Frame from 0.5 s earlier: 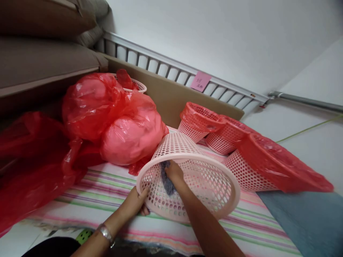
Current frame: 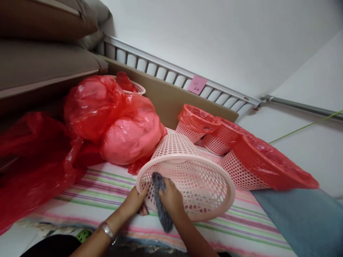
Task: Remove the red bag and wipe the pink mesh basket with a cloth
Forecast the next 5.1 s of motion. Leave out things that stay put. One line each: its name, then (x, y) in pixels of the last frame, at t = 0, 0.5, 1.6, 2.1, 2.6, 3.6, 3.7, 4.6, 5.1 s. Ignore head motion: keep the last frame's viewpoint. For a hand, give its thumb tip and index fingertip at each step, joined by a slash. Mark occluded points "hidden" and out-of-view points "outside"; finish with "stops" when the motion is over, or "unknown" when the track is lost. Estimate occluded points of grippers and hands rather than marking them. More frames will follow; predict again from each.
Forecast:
gray cloth: (161, 201) (166, 174) (165, 176) (159, 202) (160, 205) (158, 219) (159, 221) (162, 184) (163, 216)
left hand: (151, 184)/(151, 191) (153, 187)/(153, 197) (151, 187)/(152, 199) (154, 190)/(153, 200) (148, 186)/(147, 195) (149, 188)/(148, 201) (148, 187)/(147, 197) (150, 189)/(150, 190) (152, 191)/(153, 199)
right hand: (163, 190)/(163, 181) (164, 156)/(166, 153) (164, 158)/(164, 154) (161, 190)/(160, 180) (163, 193)/(162, 183) (162, 211)/(160, 198) (164, 212)/(161, 199) (162, 169)/(162, 163) (165, 202)/(163, 191)

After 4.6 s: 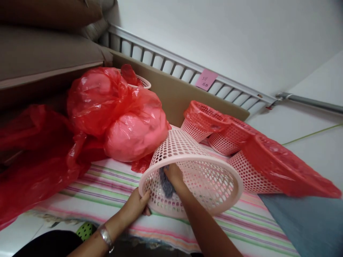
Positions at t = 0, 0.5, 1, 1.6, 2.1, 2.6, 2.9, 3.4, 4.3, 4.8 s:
pink mesh basket: (186, 174) (188, 179) (191, 175) (189, 180) (192, 178) (190, 174) (188, 176) (188, 176) (187, 178) (191, 182)
gray cloth: (166, 183) (166, 215) (168, 173) (163, 216) (168, 181) (167, 186) (164, 214) (165, 188) (164, 219) (168, 186)
left hand: (153, 188)/(153, 189) (155, 190)/(156, 198) (157, 191)/(157, 199) (155, 188)/(155, 198) (156, 189)/(158, 194) (159, 191)/(159, 198) (161, 193)/(159, 197) (155, 189)/(155, 196) (158, 194)/(159, 199) (162, 198)/(161, 207)
right hand: (165, 168)/(166, 161) (169, 201)/(167, 190) (168, 156)/(170, 154) (166, 205)/(164, 192) (169, 165)/(171, 160) (168, 170)/(168, 164) (166, 201)/(164, 191) (167, 176)/(168, 168) (170, 208)/(167, 194) (170, 164)/(170, 159)

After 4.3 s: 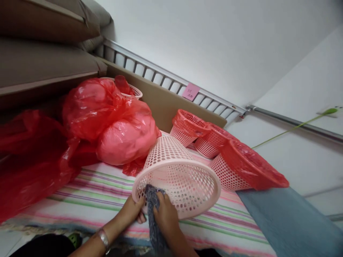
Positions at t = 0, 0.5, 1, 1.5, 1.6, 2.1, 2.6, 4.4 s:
pink mesh basket: (174, 178) (177, 182) (174, 180) (170, 183) (171, 184) (172, 186) hidden (172, 180)
gray cloth: (153, 218) (158, 187) (157, 196) (156, 208) (155, 208) (154, 210) (156, 194) (159, 184)
left hand: (148, 194)/(148, 200) (151, 197)/(151, 207) (148, 193)/(145, 200) (155, 205)/(147, 196) (156, 206)/(148, 197) (151, 208)/(147, 203) unknown
right hand: (158, 207)/(157, 194) (159, 166)/(159, 163) unknown

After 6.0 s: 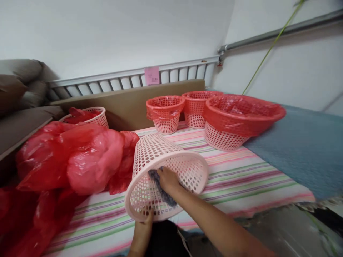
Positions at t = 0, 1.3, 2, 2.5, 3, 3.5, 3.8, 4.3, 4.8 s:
gray cloth: hidden (157, 185) (154, 189) (153, 177) (159, 204) (159, 204) (157, 203) (164, 197) (159, 180)
left hand: (154, 209)/(153, 203) (153, 207)/(151, 202) (152, 207)/(149, 201) (154, 206)/(151, 202) (152, 208)/(150, 199) (154, 208)/(150, 200) (143, 208)/(141, 202) (159, 205)/(154, 200) (158, 204)/(154, 200)

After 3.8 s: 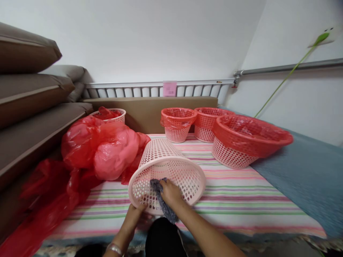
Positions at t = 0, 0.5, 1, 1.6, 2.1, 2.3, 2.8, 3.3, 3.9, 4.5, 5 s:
pink mesh basket: (166, 177) (173, 176) stops
gray cloth: (161, 200) (168, 196) (165, 181) (168, 212) (163, 176) (163, 177) (163, 190) (163, 193) (171, 201) (168, 196) (165, 192)
left hand: (150, 200)/(147, 197) (164, 201)/(159, 197) (163, 200)/(159, 198) (163, 200)/(158, 197) (162, 200)/(160, 202) (162, 200)/(160, 201) (163, 201)/(159, 198) (162, 201)/(159, 198) (162, 200)/(160, 200) (164, 198)/(163, 203) (164, 200)/(161, 200)
right hand: (164, 190)/(161, 182) (171, 186)/(167, 180) (165, 167)/(163, 162) (171, 201)/(167, 193) (159, 159)/(159, 158) (161, 159)/(161, 157) (165, 182)/(163, 177) (166, 185)/(163, 179) (172, 190)/(169, 183) unknown

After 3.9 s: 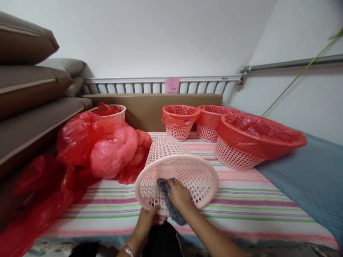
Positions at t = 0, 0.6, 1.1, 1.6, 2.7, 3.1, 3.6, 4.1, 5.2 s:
gray cloth: (169, 201) (166, 196) (163, 193) (166, 216) (164, 178) (162, 183) (162, 200) (161, 176) (171, 201)
left hand: (160, 201)/(157, 200) (162, 199)/(161, 204) (162, 201)/(159, 200) (162, 201)/(158, 197) (162, 202)/(162, 206) (162, 202)/(160, 204) (161, 203)/(158, 198) (161, 200)/(160, 204) (157, 201)/(156, 200)

